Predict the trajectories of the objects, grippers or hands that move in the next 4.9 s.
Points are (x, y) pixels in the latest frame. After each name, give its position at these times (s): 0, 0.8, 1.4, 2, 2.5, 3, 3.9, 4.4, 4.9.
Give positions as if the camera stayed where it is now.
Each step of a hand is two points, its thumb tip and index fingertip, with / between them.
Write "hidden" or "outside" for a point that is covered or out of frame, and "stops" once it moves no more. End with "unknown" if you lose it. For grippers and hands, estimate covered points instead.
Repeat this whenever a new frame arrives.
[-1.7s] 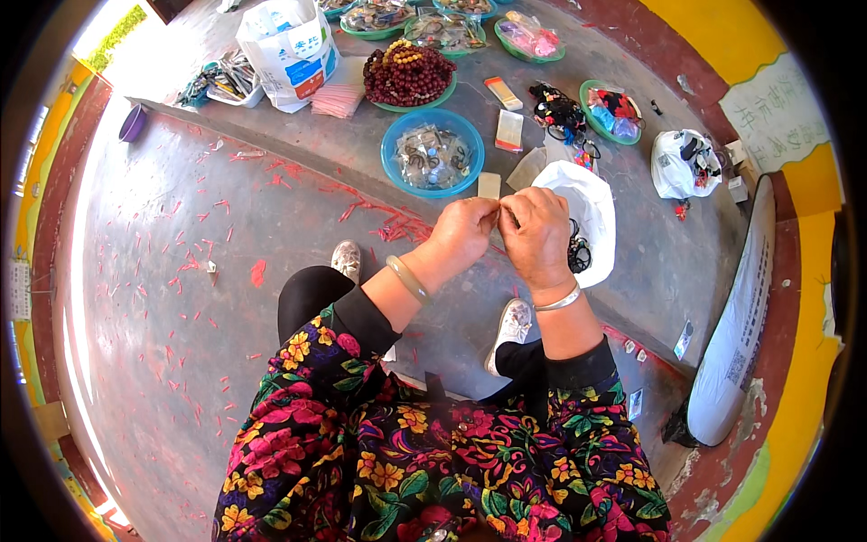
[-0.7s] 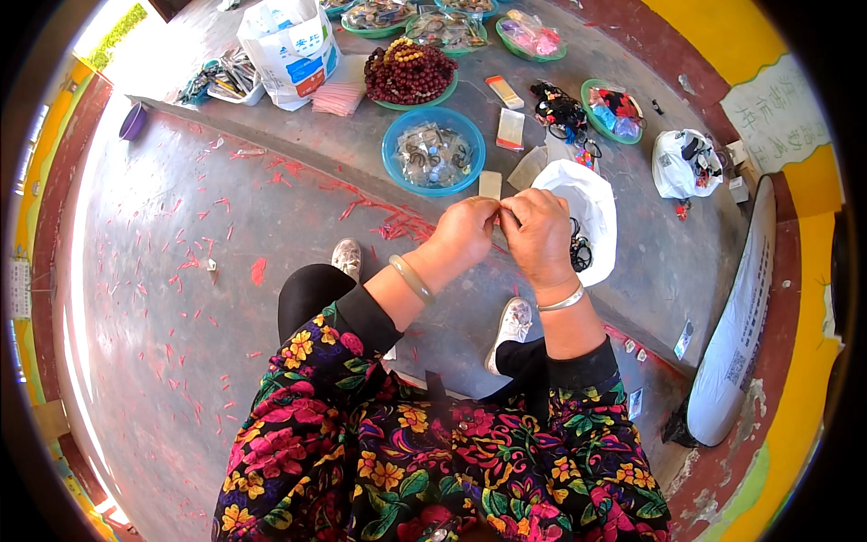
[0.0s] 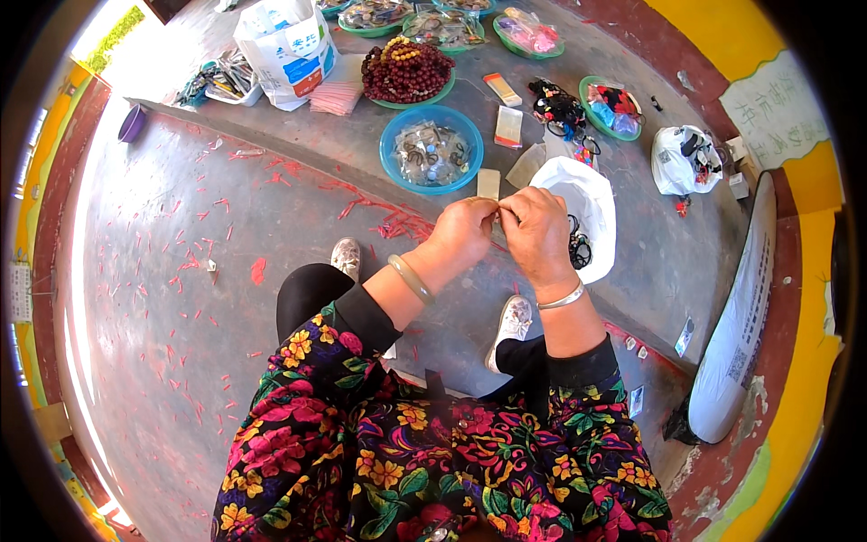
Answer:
small clear plastic bag with black and red cord ornament: hidden (496, 222) (495, 220) (497, 222) (493, 220) (479, 211) (438, 173) (443, 182) (446, 184)
thin red adhesive backing strip: hidden hidden (499, 201) (502, 202) (504, 203) (512, 196) (481, 230) (478, 240) (475, 252)
left hand: (489, 215)/(501, 207) (492, 211)/(498, 205) (495, 207)/(498, 204) (493, 213)/(494, 211) (495, 209)/(499, 206) (477, 186)/(487, 189) (433, 143)/(443, 143) (443, 147)/(454, 149) (445, 149)/(454, 151)
right hand: (505, 212)/(505, 210) (506, 209)/(509, 206) (508, 206)/(511, 204) (505, 211)/(507, 206) (511, 207)/(514, 205) (530, 195)/(528, 194) (487, 232)/(488, 228) (480, 253)/(477, 228) (479, 267)/(476, 258)

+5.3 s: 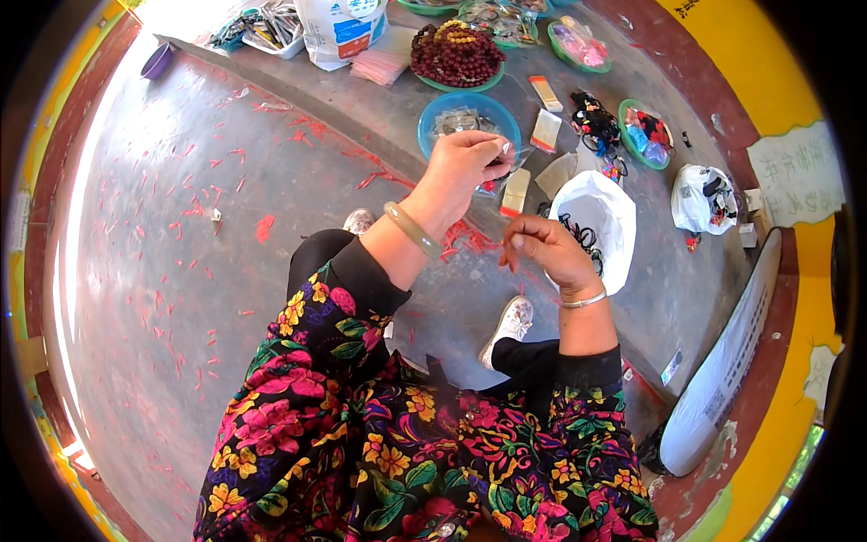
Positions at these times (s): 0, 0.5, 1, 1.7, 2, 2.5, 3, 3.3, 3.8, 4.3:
small clear plastic bag with black and red cord ornament: (494, 175) (500, 179) (523, 210) (534, 215) (534, 218) (534, 218) (533, 218) (531, 208) stops
left hand: (501, 140)/(509, 144) (506, 147)/(513, 150) (527, 176)/(536, 181) (530, 186)/(536, 189) (528, 186)/(538, 190) (528, 179)/(540, 183) (531, 184)/(536, 192) (526, 177)/(532, 184) (535, 188)/(540, 190) (534, 181)/(544, 189)
right hand: (513, 244)/(508, 250) (535, 206)/(533, 191) (548, 198)/(547, 193) (552, 201)/(550, 191) (555, 202)/(550, 192) (557, 202)/(553, 196) (554, 202)/(548, 195) (559, 192)/(552, 177) (549, 197)/(546, 193) (561, 197)/(555, 196)

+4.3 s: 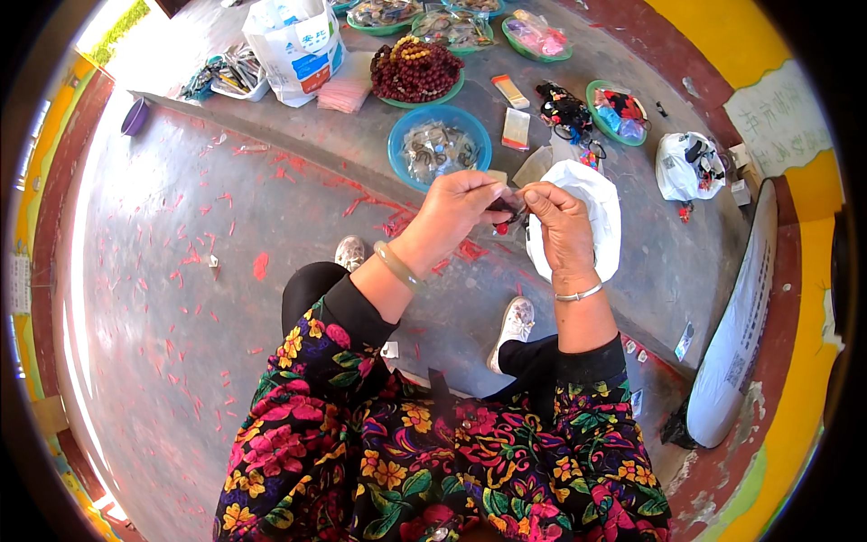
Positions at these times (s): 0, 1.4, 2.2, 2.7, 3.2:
small clear plastic bag with black and red cord ornament: (505, 211) (507, 229) (507, 218) (494, 189) (498, 190)
left hand: (497, 184)/(509, 190) (500, 210)/(501, 208) (497, 193)/(499, 201) (470, 167)/(479, 172) (478, 173)/(487, 174)

